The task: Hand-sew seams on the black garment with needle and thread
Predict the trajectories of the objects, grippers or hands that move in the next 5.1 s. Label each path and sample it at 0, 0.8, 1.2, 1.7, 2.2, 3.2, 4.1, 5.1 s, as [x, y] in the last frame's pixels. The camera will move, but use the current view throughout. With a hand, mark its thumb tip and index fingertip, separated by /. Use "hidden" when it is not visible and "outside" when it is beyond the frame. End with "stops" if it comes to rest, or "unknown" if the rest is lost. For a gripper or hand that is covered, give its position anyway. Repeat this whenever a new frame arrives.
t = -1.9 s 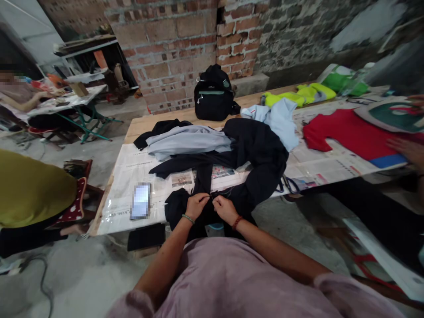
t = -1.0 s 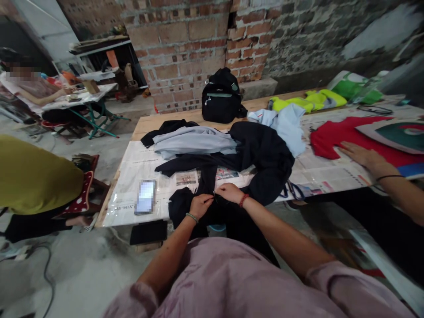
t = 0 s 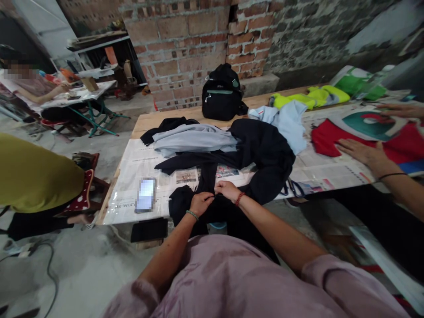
sewing needle with thread: [215, 192] [216, 182] [202, 190] [240, 166] [231, 168] [218, 196] [215, 193] [211, 186]
right hand: [215, 189]/[215, 190] [220, 173]/[220, 174] [207, 194]/[202, 194] [244, 172]/[237, 171] [235, 172]/[230, 169] [223, 198]/[219, 200] [222, 198]/[219, 202] [214, 190]/[210, 187]

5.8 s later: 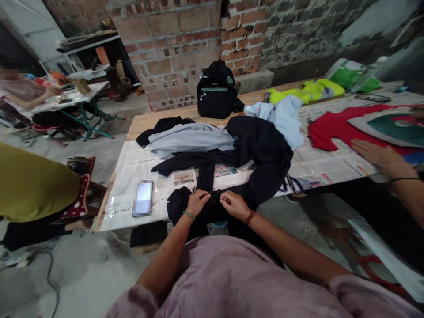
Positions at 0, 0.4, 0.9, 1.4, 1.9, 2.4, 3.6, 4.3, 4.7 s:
black garment: [216, 210] [215, 211] [215, 210] [214, 211] [218, 209] [215, 215] [219, 205] [227, 202] [228, 202]
sewing needle with thread: [218, 199] [211, 195] [211, 194] [212, 193] [214, 185] [205, 198] hidden hidden hidden
left hand: [209, 195]/[210, 195] [210, 195]/[211, 196] [209, 195]/[211, 196] [209, 196]/[210, 196] [210, 196]/[211, 197] [208, 196]/[209, 200] [213, 199]/[214, 197] [223, 196]/[219, 191] [221, 196]/[223, 195]
right hand: [221, 199]/[221, 201] [214, 195]/[211, 196] [212, 194]/[211, 194] [214, 191]/[214, 193] [222, 177]/[223, 179] [213, 205]/[207, 210] [228, 181]/[224, 176] [238, 180]/[234, 175] [244, 173]/[240, 170]

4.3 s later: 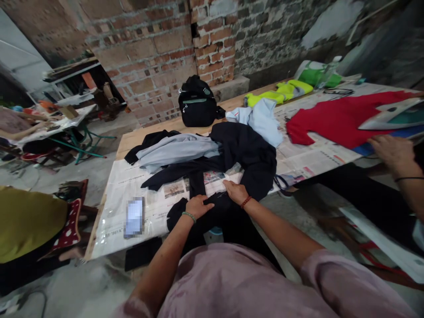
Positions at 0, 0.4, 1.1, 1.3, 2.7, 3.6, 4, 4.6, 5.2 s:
sewing needle with thread: hidden hidden [218, 205] [216, 203] [214, 202] [212, 201] [222, 182] [211, 199] [211, 197]
right hand: [226, 186]/[222, 182] [229, 179]/[226, 177] [222, 206]/[218, 207] [220, 206]/[218, 206] [218, 205]/[217, 205] [214, 203]/[213, 206] [222, 186]/[218, 184] [212, 199]/[212, 200] [212, 196]/[212, 196]

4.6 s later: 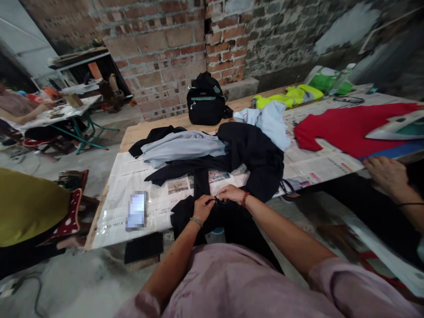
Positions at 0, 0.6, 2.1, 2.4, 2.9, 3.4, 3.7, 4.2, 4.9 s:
sewing needle with thread: [217, 197] [217, 195] [238, 168] [232, 173] hidden hidden hidden [222, 202] [221, 201]
right hand: [218, 197]/[217, 198] [218, 194]/[218, 194] [242, 172]/[236, 171] [234, 176]/[230, 175] [230, 186]/[228, 182] [232, 189]/[228, 187] [223, 194]/[218, 194] [226, 203]/[222, 205] [226, 204]/[223, 207]

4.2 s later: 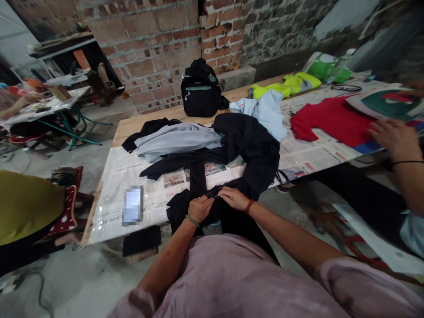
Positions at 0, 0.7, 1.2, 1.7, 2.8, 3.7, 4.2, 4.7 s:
sewing needle with thread: [217, 194] [216, 194] [216, 194] [211, 191] [209, 191] [209, 187] [207, 195] [208, 193]
left hand: [211, 203]/[214, 200] [211, 202]/[213, 199] [211, 202]/[213, 199] [208, 198]/[211, 196] [207, 195]/[209, 193] stops
right hand: [221, 196]/[217, 197] [221, 197]/[218, 199] [221, 197]/[218, 200] [219, 193]/[217, 199] [213, 193]/[209, 195] [210, 184]/[207, 178] [210, 197]/[207, 196] [210, 192]/[208, 194]

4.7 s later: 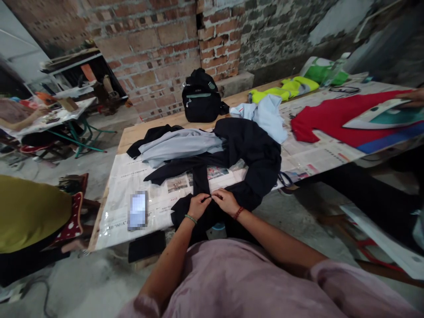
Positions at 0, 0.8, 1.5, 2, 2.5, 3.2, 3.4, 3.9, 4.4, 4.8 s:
sewing needle with thread: [211, 196] [211, 195] [216, 189] [203, 193] [224, 187] [213, 183] hidden hidden hidden hidden
left hand: [210, 199]/[211, 197] [210, 198]/[212, 197] [210, 199]/[212, 199] [209, 200]/[211, 200] [210, 199]/[211, 199] [211, 199]/[212, 198] [210, 199]/[211, 198] [208, 201]/[208, 200] [201, 206]/[202, 204] [190, 215]/[191, 213]
right hand: [213, 196]/[212, 198] [213, 194]/[212, 196] [220, 176]/[222, 177] [207, 193]/[204, 194] [231, 187]/[223, 189] [217, 185]/[212, 184] [223, 185]/[219, 182] [230, 181]/[227, 177] stops

